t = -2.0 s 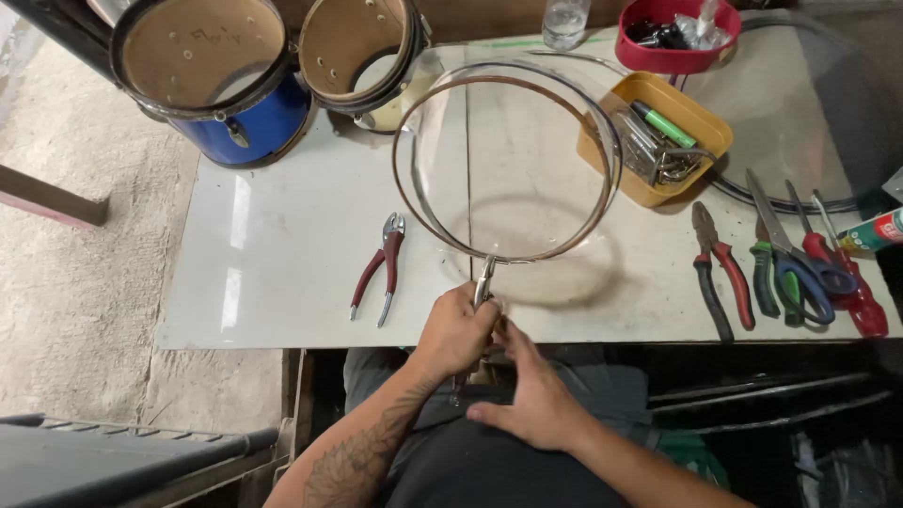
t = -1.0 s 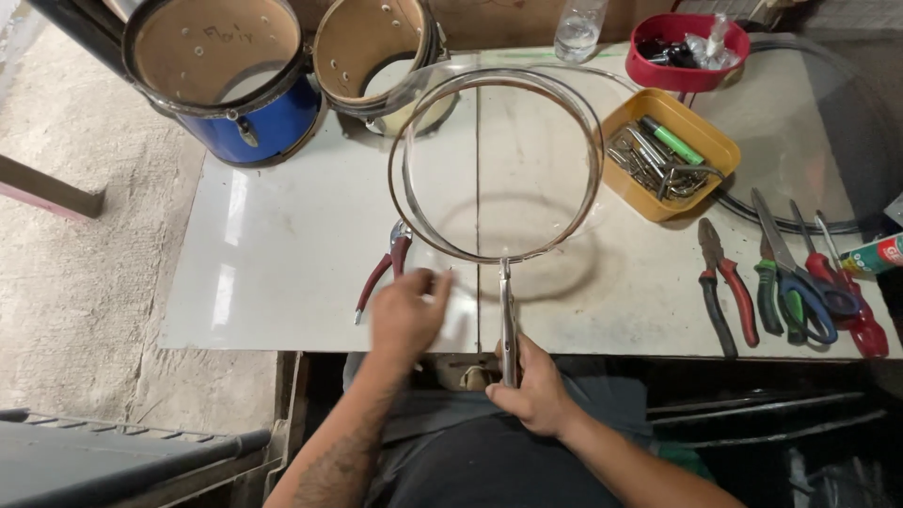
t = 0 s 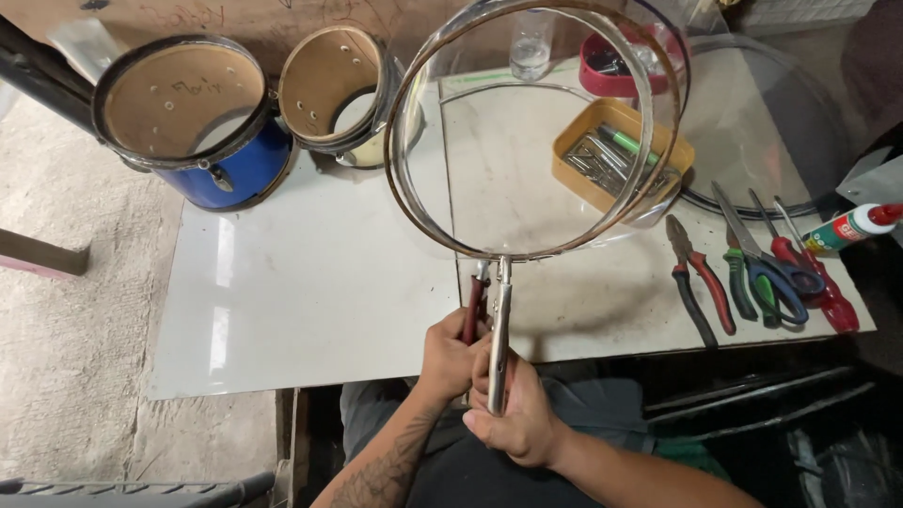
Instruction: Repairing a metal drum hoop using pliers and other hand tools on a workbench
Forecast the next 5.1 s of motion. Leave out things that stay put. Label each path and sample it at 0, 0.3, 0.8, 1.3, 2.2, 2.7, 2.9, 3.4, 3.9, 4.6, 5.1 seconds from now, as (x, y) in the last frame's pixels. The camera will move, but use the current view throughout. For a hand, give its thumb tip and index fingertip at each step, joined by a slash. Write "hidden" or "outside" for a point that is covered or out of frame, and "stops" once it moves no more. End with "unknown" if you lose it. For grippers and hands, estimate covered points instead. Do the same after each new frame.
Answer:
metal drum hoop with clear plastic head: (531, 130) (542, 128) (539, 136) (534, 142) (517, 147) (494, 163) (493, 163) (515, 154) (512, 169) (501, 177) (506, 178)
silver locking pliers: (501, 334) (506, 335) (504, 345) (503, 345) (496, 348) (491, 359) stops
maroon-handled cutting pliers: (476, 305) (491, 315) (513, 291) (515, 294) (505, 295) (499, 303) (500, 305) (486, 319) (508, 307) stops
left hand: (495, 333)/(486, 337) (507, 336)/(511, 311) (508, 342)/(515, 296) (494, 344)/(489, 339) (493, 344)/(484, 338) (486, 343)/(487, 316) (481, 334)/(478, 320) (494, 335)/(479, 321) (512, 357)/(504, 320) (512, 364)/(510, 336) (508, 358)/(508, 323)
right hand: (466, 416)/(490, 391) (472, 423)/(491, 396) (470, 435)/(487, 404) (471, 430)/(490, 404) (469, 432)/(486, 407) (470, 446)/(483, 414) (471, 450)/(482, 417) (473, 442)/(489, 416) (467, 441)/(487, 416) stops

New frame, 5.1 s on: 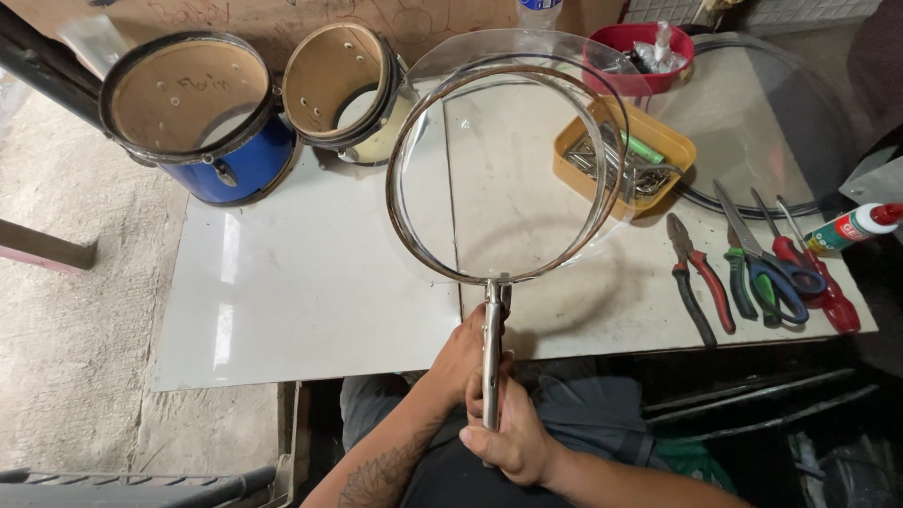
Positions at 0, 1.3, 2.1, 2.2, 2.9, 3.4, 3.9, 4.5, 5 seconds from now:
metal drum hoop with clear plastic head: (505, 172) (499, 174) (489, 177) (491, 175) (498, 175) (486, 173) (480, 176) (488, 176) (537, 152)
maroon-handled cutting pliers: (505, 306) (502, 313) (498, 317) (500, 314) (502, 307) (496, 304) (493, 306) (496, 306) (481, 310)
left hand: (507, 354)/(507, 319) (509, 355)/(508, 314) (506, 359)/(504, 320) (502, 356)/(504, 315) (515, 355)/(499, 330) (502, 357)/(499, 329) (501, 357)/(493, 330) (502, 354)/(492, 331) (494, 342)/(472, 294)
right hand: (461, 432)/(484, 412) (462, 430)/(481, 407) (458, 430)/(482, 410) (462, 430)/(483, 409) (458, 432)/(477, 412) (452, 431)/(473, 413) (448, 432)/(472, 414) (451, 432)/(474, 411) (475, 416)/(481, 392)

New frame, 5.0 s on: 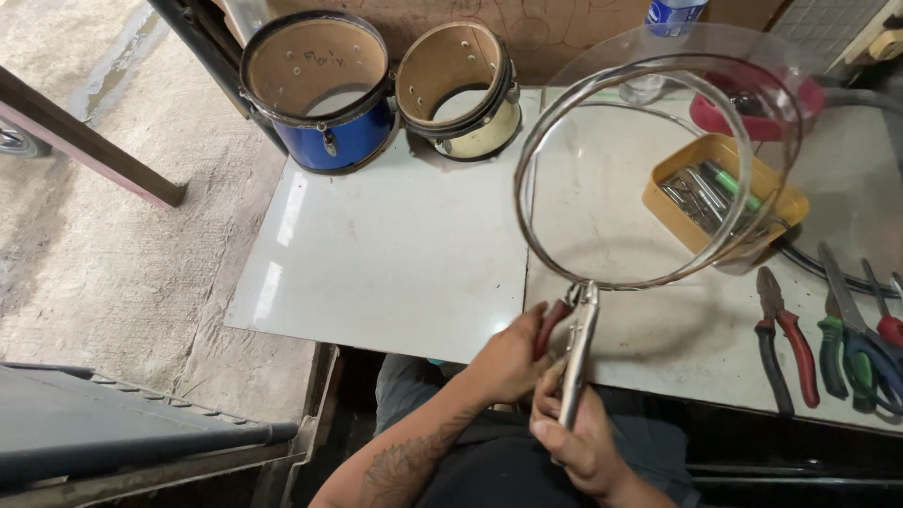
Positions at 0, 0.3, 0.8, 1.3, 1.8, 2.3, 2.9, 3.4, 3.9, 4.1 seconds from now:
metal drum hoop with clear plastic head: (655, 174) (666, 195) (634, 199) (610, 209) (591, 216) (628, 231) (641, 239) (651, 238) (636, 250) (636, 245)
silver locking pliers: (578, 356) (612, 349) (590, 355) (576, 353) (553, 346) (562, 359) (551, 360) (509, 320) (496, 305) (500, 302)
maroon-handled cutting pliers: (553, 319) (473, 285) (448, 281) stops
left hand: (561, 353)/(544, 302) (469, 315)/(455, 281) (451, 308)/(429, 276) (588, 391)/(582, 367) (560, 371)/(549, 367) (563, 385)/(546, 381) (556, 381)/(545, 379) (507, 337)/(493, 297) (501, 320)/(482, 286) (512, 322)/(494, 282)
right hand: (538, 420)/(544, 399) (578, 405)/(578, 386) (553, 411)/(568, 400) (545, 420)/(546, 374) (584, 378)/(588, 357) (603, 316)/(595, 316) (605, 316)/(602, 324) (612, 316)/(611, 321) (605, 324)/(601, 330) (603, 325)/(602, 331)

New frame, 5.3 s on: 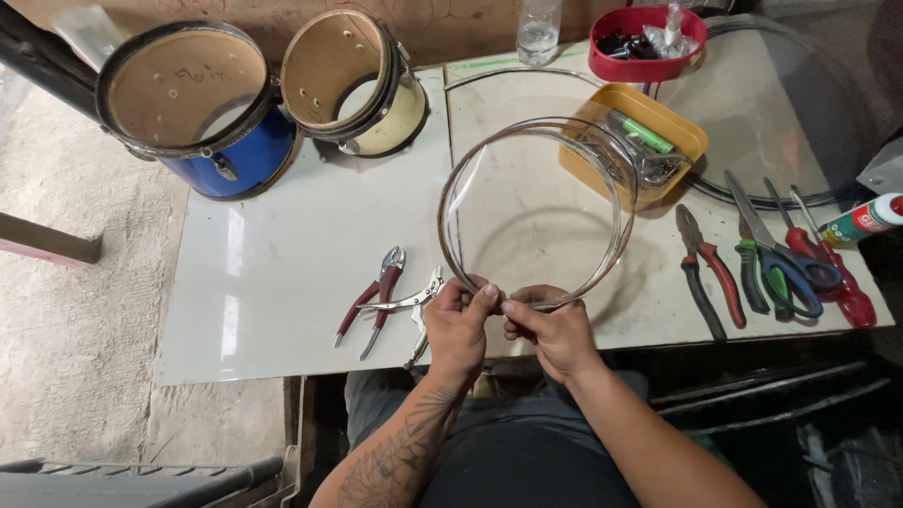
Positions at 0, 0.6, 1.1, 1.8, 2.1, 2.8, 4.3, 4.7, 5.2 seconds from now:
metal drum hoop with clear plastic head: (536, 214) (535, 216) (577, 207) (568, 202) (567, 201) (563, 207) (540, 181) (518, 158) (546, 134)
silver locking pliers: (419, 310) (419, 310) (436, 294) (485, 349) (497, 342) (501, 339) (495, 324) (504, 327) (511, 331)
left hand: (490, 285)/(485, 285) (504, 291)/(500, 292) (475, 345)/(450, 285) (472, 397)/(480, 327) (489, 385)/(501, 323) (488, 378)/(504, 351) (506, 326)/(488, 338) (486, 297)/(479, 297) (389, 321)/(372, 305)
right hand: (503, 304)/(512, 304) (510, 305)/(525, 303) (533, 293)/(554, 296) (537, 290)/(557, 294) (533, 294)/(550, 294) (529, 301)/(544, 299) (461, 424)/(478, 339) (475, 390)/(487, 356) (477, 397)/(486, 360)

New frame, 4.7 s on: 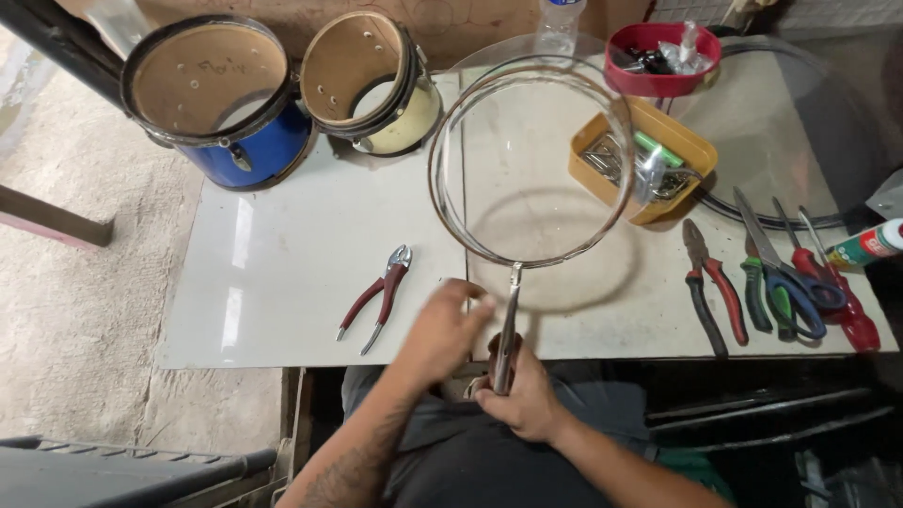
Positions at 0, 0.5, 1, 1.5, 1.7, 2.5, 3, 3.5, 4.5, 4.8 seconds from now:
metal drum hoop with clear plastic head: (531, 164) (560, 141) (541, 146) (546, 145) (540, 144) (550, 147) (546, 152) (546, 153) (552, 161) (546, 157)
silver locking pliers: (508, 330) (514, 334) (504, 361) (511, 366) stops
maroon-handled cutting pliers: (382, 291) (396, 287) (491, 304) (503, 296) (501, 295) (500, 304) (531, 297) (537, 301) (549, 304) (550, 300)
left hand: (491, 298)/(484, 298) (393, 317)/(378, 301) (480, 329)/(503, 300) (517, 316)/(499, 326) (512, 309)/(515, 303) (511, 317)/(499, 301) (501, 303)/(503, 272) (500, 310)/(510, 288) (513, 310)/(517, 285) (513, 309)/(517, 288)
right hand: (475, 391)/(489, 358) (477, 398)/(488, 361) (470, 435)/(475, 386) (478, 446)/(482, 395) (474, 447)/(478, 394) (477, 448)/(486, 405) stops

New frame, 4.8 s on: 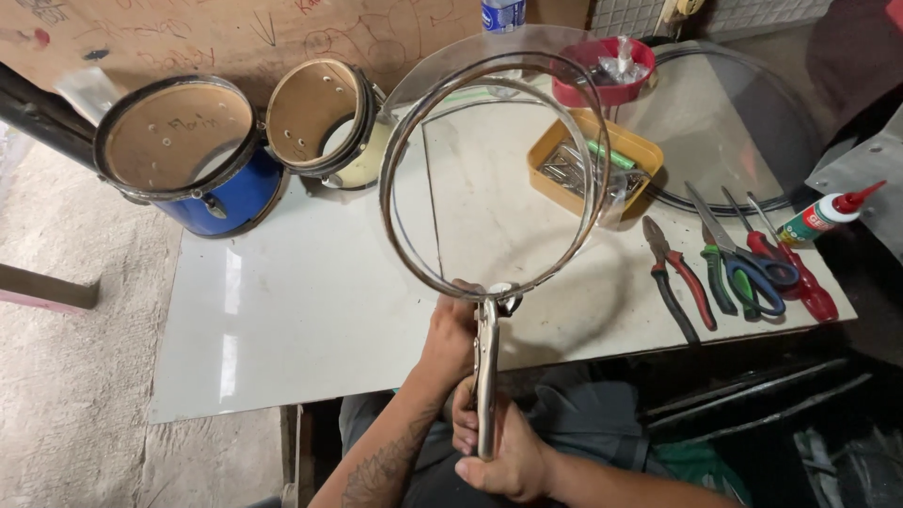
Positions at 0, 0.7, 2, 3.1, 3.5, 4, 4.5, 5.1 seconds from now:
metal drum hoop with clear plastic head: (492, 175) (531, 192) (474, 230) (486, 230) (525, 248) (555, 249) (597, 229) (605, 234)
silver locking pliers: (487, 375) (510, 343) (415, 320) (350, 316) stops
maroon-handled cutting pliers: (505, 308) (420, 314) (363, 318) (363, 318) (363, 318) (406, 317) (410, 308) (431, 321)
left hand: (486, 321)/(487, 300) (424, 339)/(411, 302) (422, 336)/(424, 323) (450, 292)/(448, 280) (487, 316)/(491, 305) (393, 343)/(399, 319) (439, 350)/(427, 353) (420, 370)/(451, 321)
right hand: (460, 462)/(466, 420) (481, 409)/(490, 375) (534, 253)/(536, 256) (550, 247)/(605, 214) (582, 272)/(583, 253) (627, 282)/(638, 248) (665, 282)/(686, 235) (671, 287)/(692, 244)

